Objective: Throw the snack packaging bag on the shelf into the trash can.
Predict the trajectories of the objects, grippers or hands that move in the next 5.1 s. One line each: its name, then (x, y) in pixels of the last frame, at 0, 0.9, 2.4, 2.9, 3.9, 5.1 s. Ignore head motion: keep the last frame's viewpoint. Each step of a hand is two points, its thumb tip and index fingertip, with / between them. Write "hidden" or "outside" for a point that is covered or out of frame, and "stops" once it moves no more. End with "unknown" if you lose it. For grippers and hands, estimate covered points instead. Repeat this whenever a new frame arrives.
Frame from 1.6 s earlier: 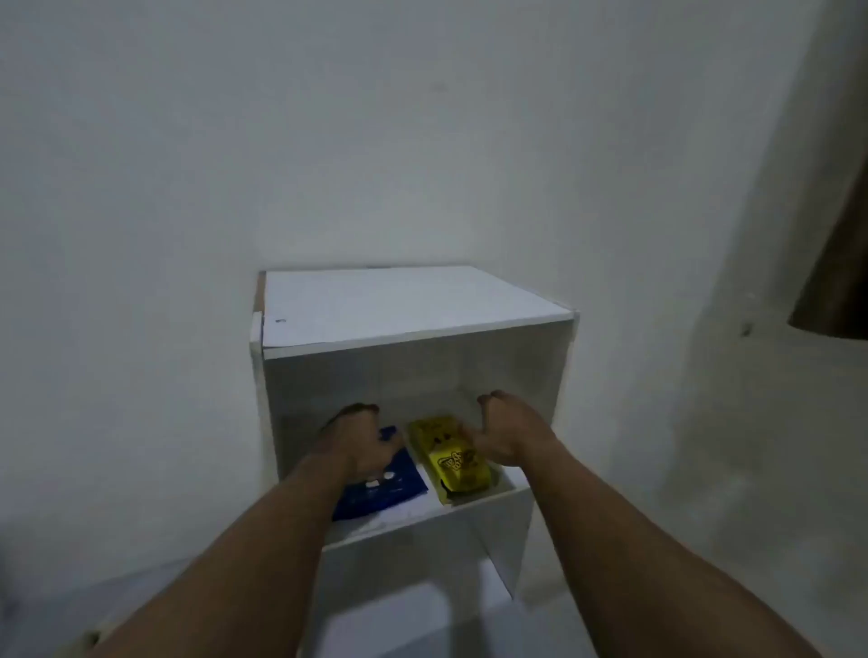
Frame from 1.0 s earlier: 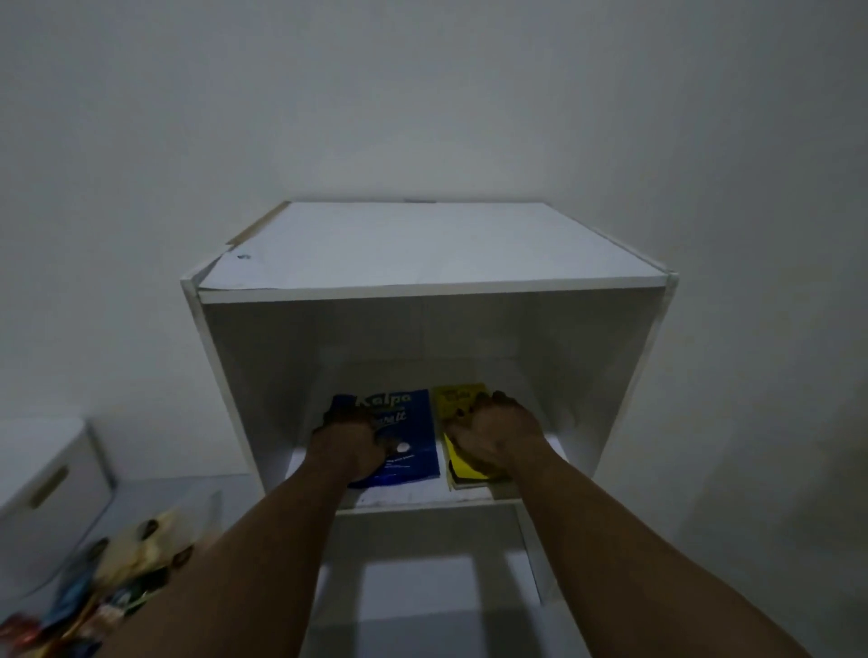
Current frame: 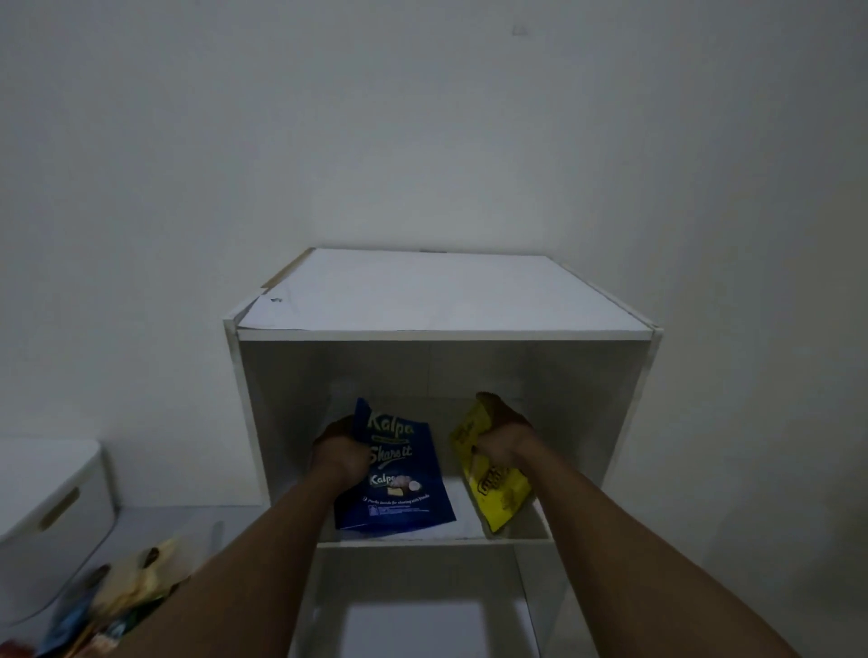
blue Kalpa snack pouch: (393, 472) (556, 624) outside outside stops
yellow snack pouch: (490, 469) outside outside outside stops
left hand: (364, 443)/(368, 437) (506, 604)/(528, 572) outside outside outside outside
right hand: (470, 445)/(482, 390) outside outside outside outside outside

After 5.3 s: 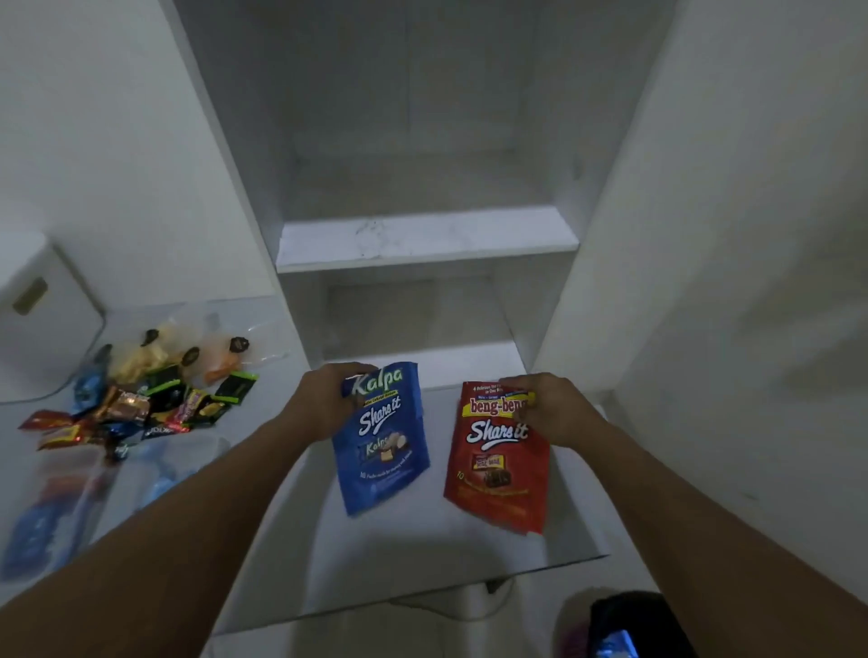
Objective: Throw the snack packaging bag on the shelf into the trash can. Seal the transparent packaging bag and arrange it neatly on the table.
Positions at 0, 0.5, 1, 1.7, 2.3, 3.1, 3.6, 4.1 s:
blue Kalpa snack pouch: (381, 437) (502, 443) outside outside outside hidden hidden hidden
red Beng-Beng snack pouch: (499, 453) (712, 538) outside outside outside hidden hidden hidden
left hand: (358, 397)/(372, 371) (496, 376)/(528, 337) (803, 594)/(845, 558) (720, 638)/(731, 615) (727, 639)/(715, 594) (262, 460)/(259, 376) outside outside
right hand: (524, 413)/(502, 380) (790, 516)/(787, 445) outside outside outside (463, 495)/(557, 444) outside/(72, 294) (45, 288)/(112, 280)

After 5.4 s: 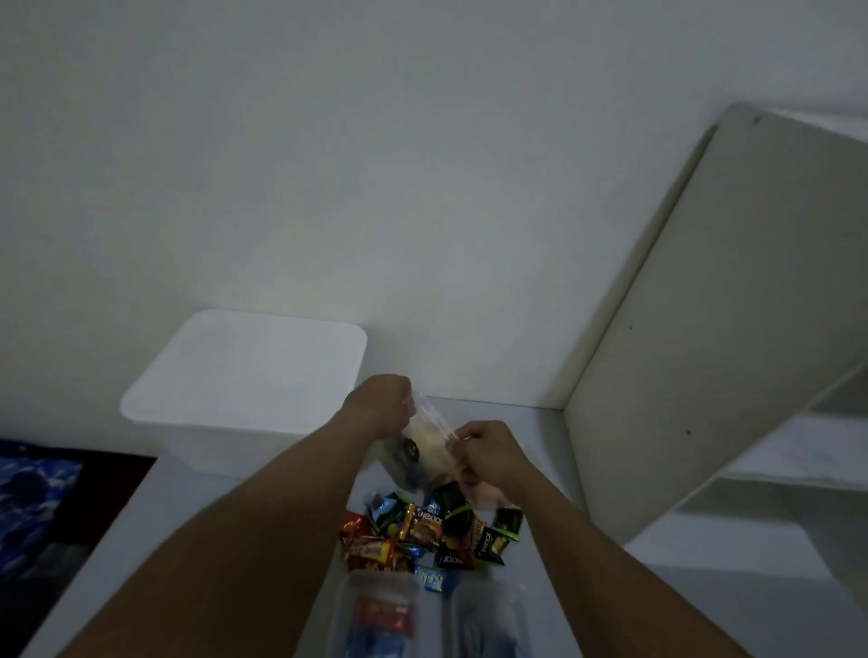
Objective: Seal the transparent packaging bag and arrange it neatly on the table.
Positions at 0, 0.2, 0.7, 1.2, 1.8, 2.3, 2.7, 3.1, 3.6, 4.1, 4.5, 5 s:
clear zip bag of dark snacks: (411, 453) (419, 429) (455, 379) (458, 348) (452, 328) (454, 325) (471, 308) (472, 317) (465, 305) (449, 288) (462, 321) (474, 309)
left hand: (407, 404)/(407, 405) (411, 378)/(406, 384) (455, 285)/(451, 288) (472, 238)/(471, 244) (460, 210)/(458, 223) (472, 208)/(470, 214) (466, 191)/(464, 207) (468, 194)/(466, 208) (463, 197)/(467, 208) (447, 181)/(441, 203) (458, 187)/(456, 206) (462, 198)/(454, 218)
right hand: (448, 446)/(448, 451) (463, 408)/(468, 417) (505, 290)/(504, 299) (512, 246)/(516, 258) (526, 239)/(533, 242) (521, 221)/(512, 227) (523, 206)/(518, 215) (504, 204)/(505, 220) (500, 199)/(499, 208) (524, 213)/(517, 217) (517, 211)/(510, 228) (483, 225)/(478, 238)

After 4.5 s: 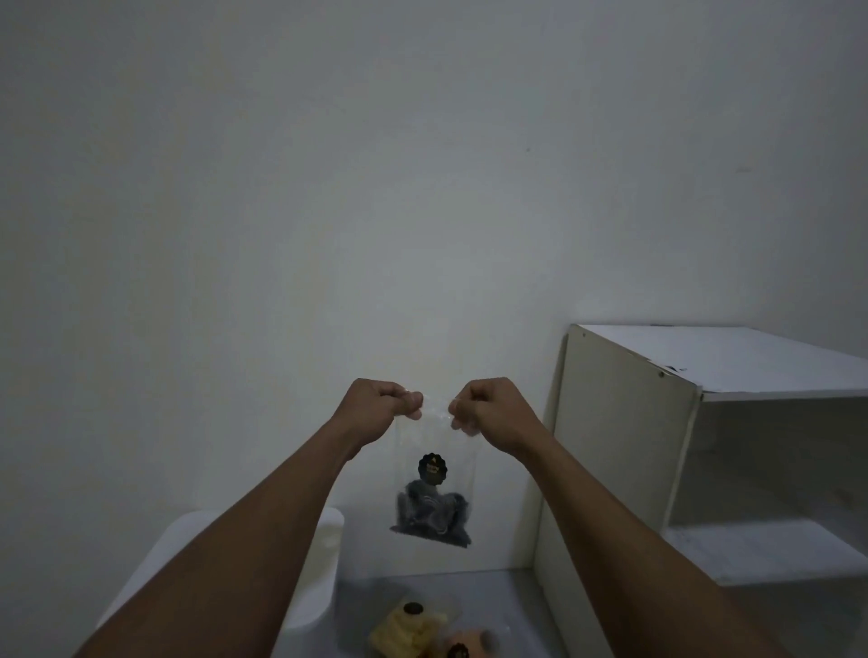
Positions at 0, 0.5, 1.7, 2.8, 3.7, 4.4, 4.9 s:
clear zip bag of dark snacks: (433, 483) (439, 474) (415, 500) (402, 544) (392, 565) stops
clear zip bag of yellow sticks: (410, 625) (410, 625) (410, 625) (410, 625) (418, 630) (419, 590) (415, 526)
left hand: (418, 394)/(418, 405) (421, 400)/(417, 412) (398, 451)/(390, 435) (372, 543)/(376, 543) (409, 605)/(402, 619) (405, 582)/(401, 578) (403, 508)/(401, 505)
right hand: (456, 405)/(454, 416) (437, 415)/(434, 424) (451, 452)/(437, 446) (420, 547)/(421, 543) (449, 598)/(455, 589) (441, 554)/(442, 547) (444, 489)/(444, 484)

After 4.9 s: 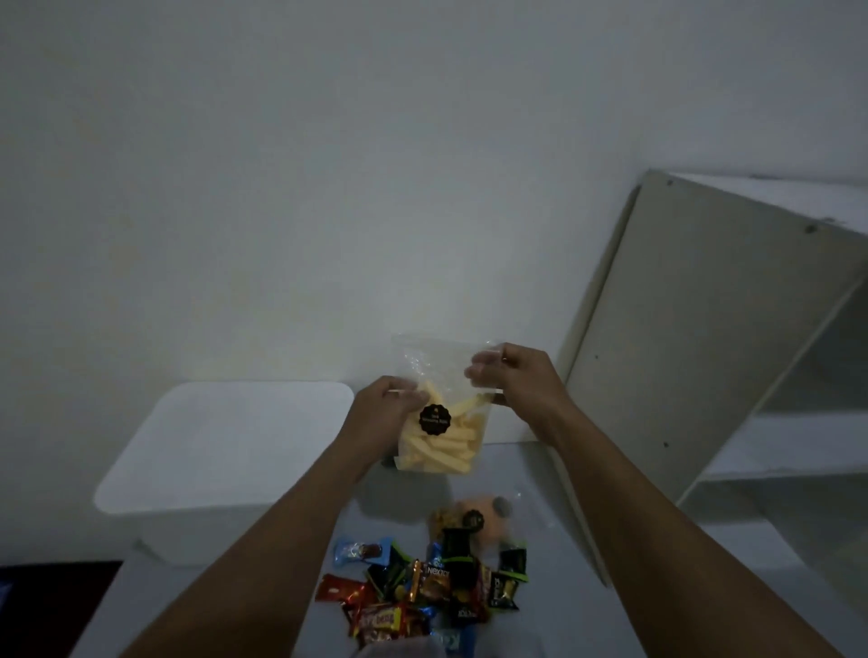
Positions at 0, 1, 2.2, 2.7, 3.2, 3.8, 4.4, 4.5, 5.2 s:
clear zip bag of yellow sticks: (442, 412) (465, 378) (433, 355) (442, 341) (474, 342) (488, 331) (478, 326) (476, 336) (456, 342)
left hand: (425, 391)/(422, 387) (461, 277)/(455, 281) (422, 234)/(424, 251) (453, 239)/(452, 244) (473, 231)/(474, 238) (464, 219)/(470, 230) (462, 215)/(468, 224) (469, 211)/(477, 219) (471, 200)/(426, 213)
right hand: (475, 372)/(474, 367) (493, 283)/(487, 290) (488, 258)/(484, 269) (511, 257)/(508, 270) (525, 251)/(525, 259) (529, 242)/(525, 249) (517, 236)/(519, 247) (519, 237)/(520, 246) (507, 253)/(499, 274)

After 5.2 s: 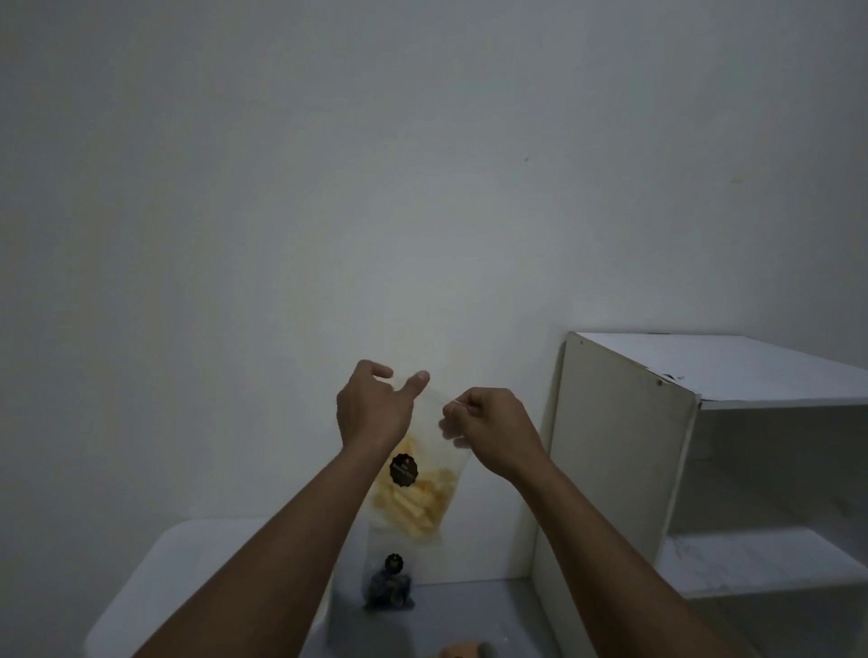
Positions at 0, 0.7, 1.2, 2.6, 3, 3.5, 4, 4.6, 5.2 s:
clear zip bag of yellow sticks: (416, 472) (420, 466) (396, 480) (458, 563) stops
clear zip bag of small golden snacks: hidden hidden outside outside outside outside (456, 632) (447, 538) (440, 481)
left hand: (425, 371)/(396, 378) (426, 407)/(430, 409) (408, 414)/(413, 415) (435, 571)/(446, 567) (431, 593)/(428, 582) outside (446, 612)/(450, 619) (437, 490)/(438, 489) (435, 419)/(436, 425)
right hand: (452, 405)/(447, 419) (447, 424)/(441, 437) (418, 454)/(425, 448) (478, 561)/(482, 548) (478, 566)/(494, 548) outside/(493, 629) (464, 605)/(471, 590) (464, 500)/(464, 496) (457, 421)/(455, 430)

